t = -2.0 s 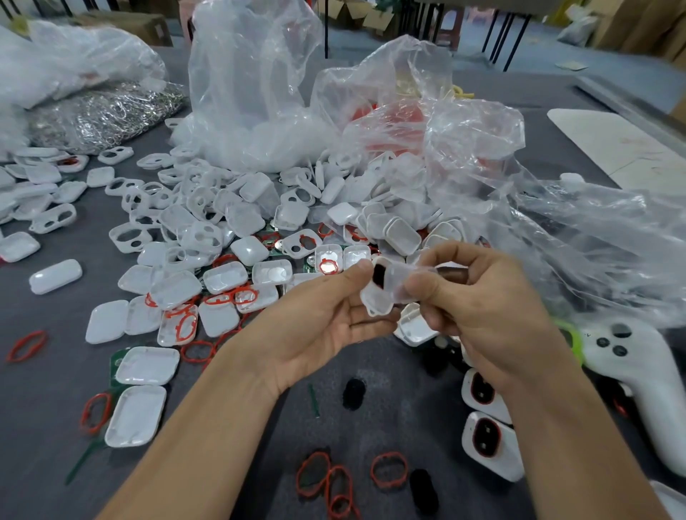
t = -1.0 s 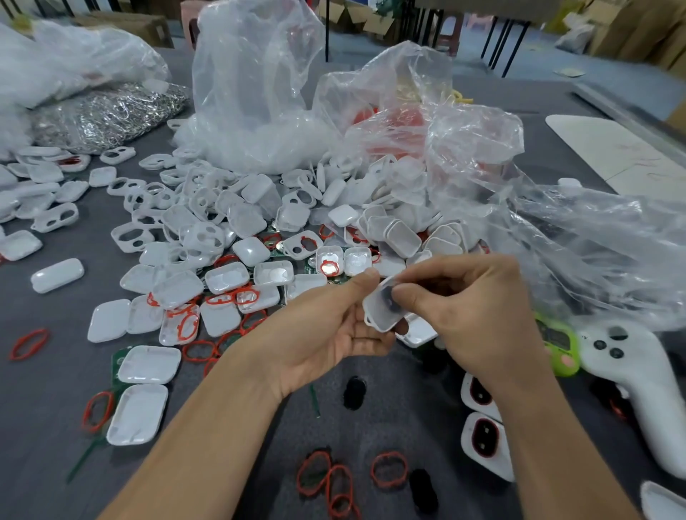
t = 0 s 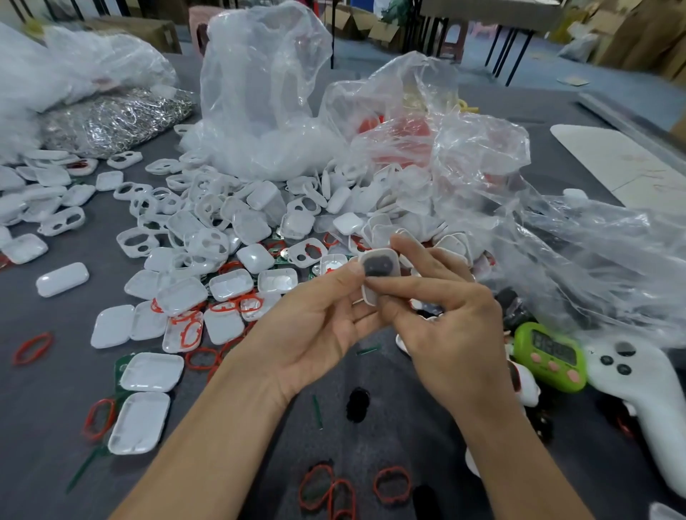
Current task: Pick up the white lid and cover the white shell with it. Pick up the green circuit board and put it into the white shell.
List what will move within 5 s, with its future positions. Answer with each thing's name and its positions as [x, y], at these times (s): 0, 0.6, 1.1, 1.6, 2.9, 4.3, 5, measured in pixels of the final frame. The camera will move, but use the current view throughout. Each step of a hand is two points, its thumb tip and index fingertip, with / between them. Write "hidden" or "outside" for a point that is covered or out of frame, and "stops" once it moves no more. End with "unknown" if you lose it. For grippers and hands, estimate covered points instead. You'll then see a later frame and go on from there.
white shell with black window: [379, 276] [216, 215] [198, 211] [229, 221] [351, 272] [362, 302] [361, 285]
translucent white inner lid: [379, 272] [215, 213] [198, 208] [229, 219] [351, 270] hidden hidden
green circuit board: hidden hidden hidden hidden [412, 256] [364, 297] [363, 280]
left hand: [366, 263]/[398, 255] [200, 207]/[230, 198] [177, 203]/[210, 191] [212, 208]/[244, 205] [341, 263]/[367, 249] [360, 279]/[391, 276] [356, 260]/[388, 254]
right hand: [372, 297]/[370, 272] [277, 263]/[266, 248] [348, 277]/[345, 284] [297, 274]/[272, 268] [420, 256]/[422, 253] [373, 281]/[373, 266] [389, 264]/[384, 249]

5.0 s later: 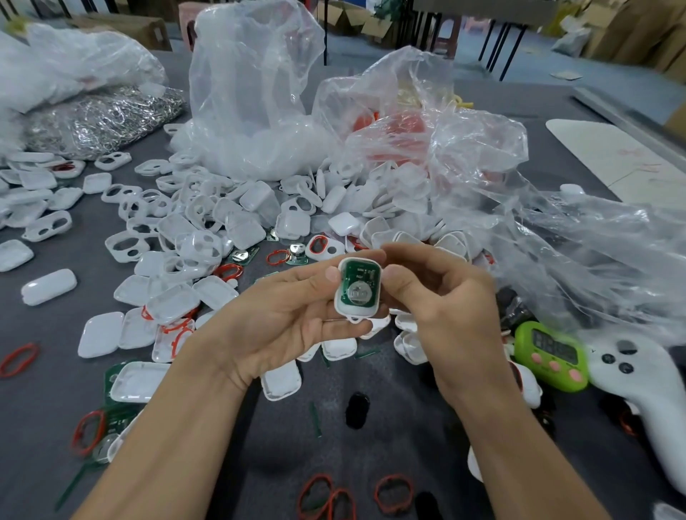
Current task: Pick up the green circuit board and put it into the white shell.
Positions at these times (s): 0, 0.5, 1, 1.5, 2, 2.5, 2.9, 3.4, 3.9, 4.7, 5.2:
white shell with black window: [357, 289] [361, 296] [362, 299] [369, 294] [361, 302] [359, 292] [356, 288] [352, 287] [355, 289] [315, 274] [315, 278]
green circuit board: [359, 285] [361, 291] [361, 293] [368, 289] [361, 298] [360, 288] [357, 284] [353, 281] [355, 282] [316, 272] [315, 277]
white outer lid: hidden hidden hidden hidden hidden hidden hidden hidden hidden [429, 272] [399, 279]
left hand: [351, 266]/[385, 257] [355, 276]/[385, 262] [376, 307]/[396, 279] [377, 300]/[399, 272] [362, 295]/[393, 280] [362, 280]/[388, 266] [358, 277]/[383, 263] [356, 276]/[379, 261] [365, 285]/[385, 268] [322, 268]/[334, 249] [321, 271]/[330, 253]
right hand: [386, 268]/[380, 252] [372, 283]/[364, 265] [374, 285]/[369, 278] [379, 281]/[374, 269] [370, 279]/[366, 266] [365, 296]/[364, 270] [358, 293]/[358, 269] [355, 288]/[354, 266] [359, 293]/[358, 266] [425, 281]/[400, 257] [391, 263]/[405, 264]

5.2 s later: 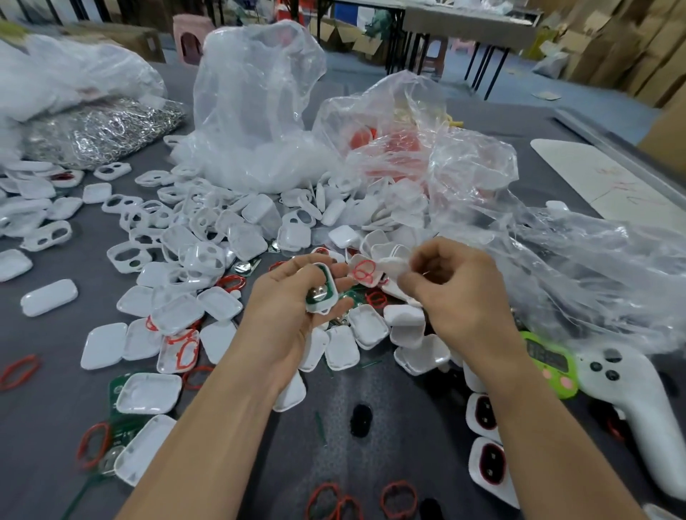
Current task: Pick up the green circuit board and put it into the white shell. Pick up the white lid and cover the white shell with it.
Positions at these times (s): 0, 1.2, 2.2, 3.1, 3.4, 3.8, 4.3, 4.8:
white shell with black window: [319, 288] [333, 293] [357, 309] [359, 300] [371, 294] [369, 299] [362, 307] [371, 281]
green circuit board: [319, 287] [333, 290] hidden hidden hidden hidden hidden hidden
white outer lid: [401, 289] [381, 294] [358, 305] [359, 297] [371, 292] [369, 298] [362, 306] [377, 281]
left hand: [325, 282]/[334, 264] [325, 287]/[352, 267] [352, 332]/[389, 283] [360, 316]/[386, 265] [360, 283]/[375, 264] [355, 285]/[369, 269] [354, 294]/[367, 279] [377, 289]/[374, 289]
right hand: [393, 274]/[407, 276] [386, 287]/[381, 271] [355, 288]/[343, 273] [373, 274]/[358, 279] [387, 268]/[369, 271] [388, 268]/[369, 281] [371, 280]/[360, 292] [375, 281]/[369, 276]

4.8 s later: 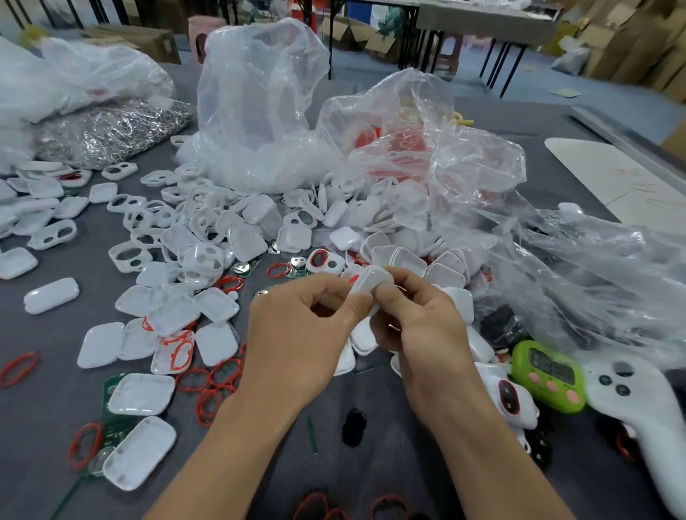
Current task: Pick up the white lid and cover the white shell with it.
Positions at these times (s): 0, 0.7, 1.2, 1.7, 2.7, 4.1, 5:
white shell with black window: [367, 285] [361, 295] [360, 291] [355, 304] [367, 296] [364, 305] [363, 301]
white outer lid: [373, 285] [362, 301] [361, 298] [356, 307] hidden [364, 296] [364, 291]
left hand: [373, 294]/[369, 294] [361, 297]/[370, 279] [361, 293]/[370, 274] [364, 301]/[366, 275] [361, 311]/[360, 299] [369, 302]/[374, 307] [367, 296]/[365, 295]
right hand: [372, 285]/[365, 280] [370, 303]/[362, 288] [370, 296]/[363, 284] [367, 300]/[363, 285] [371, 297]/[374, 281] [373, 311]/[359, 296] [375, 321]/[359, 291]

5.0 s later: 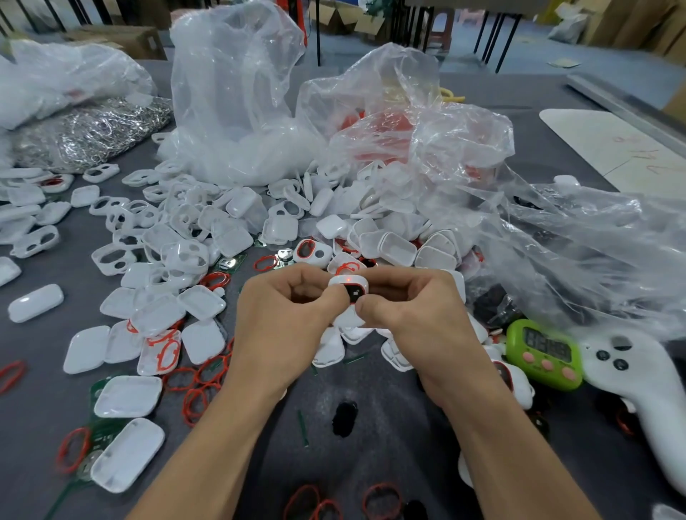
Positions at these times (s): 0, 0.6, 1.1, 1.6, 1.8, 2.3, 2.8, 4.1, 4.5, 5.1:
white shell with black window: [348, 288] [343, 289] [352, 288] [361, 292] [355, 291] [350, 293] [353, 287] [352, 285] [354, 291] [354, 302]
left hand: [350, 283]/[350, 282] [346, 284]/[337, 296] [360, 288]/[357, 274] [351, 285]/[351, 270] [353, 282]/[352, 268] [352, 283]/[347, 281] [344, 286]/[348, 278] [349, 290]/[348, 275] [350, 301]/[356, 282] [351, 308]/[362, 284]
right hand: [362, 309]/[344, 279] [356, 302]/[340, 281] [358, 286]/[348, 274] [364, 300]/[354, 278] [363, 298]/[351, 276] [362, 316]/[341, 284] [362, 302]/[346, 274] [358, 296]/[351, 270] [358, 297]/[354, 277] [373, 301]/[357, 282]

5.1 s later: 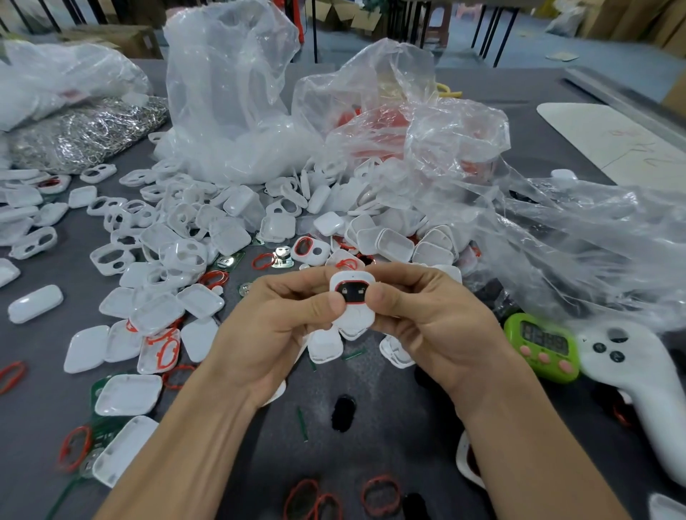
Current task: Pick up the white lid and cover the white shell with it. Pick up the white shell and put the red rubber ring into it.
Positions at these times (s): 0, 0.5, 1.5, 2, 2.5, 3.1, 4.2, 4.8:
white shell with black window: [352, 299] [326, 281] [342, 278] [340, 286] [398, 319] [499, 329] hidden hidden
white outer lid: hidden [327, 285] [343, 277] [340, 285] [398, 322] [498, 329] hidden hidden
left hand: [348, 304]/[360, 281] [349, 291]/[347, 264] [347, 281]/[346, 248] [349, 287]/[351, 266] [383, 305]/[388, 297] [337, 296]/[351, 291] [268, 273]/[291, 245] [235, 279]/[241, 228]
right hand: [369, 298]/[354, 278] [346, 283]/[340, 260] [356, 286]/[355, 263] [349, 287]/[354, 266] [406, 314]/[394, 297] [514, 323]/[499, 302] [336, 234]/[314, 211] [310, 227]/[291, 218]

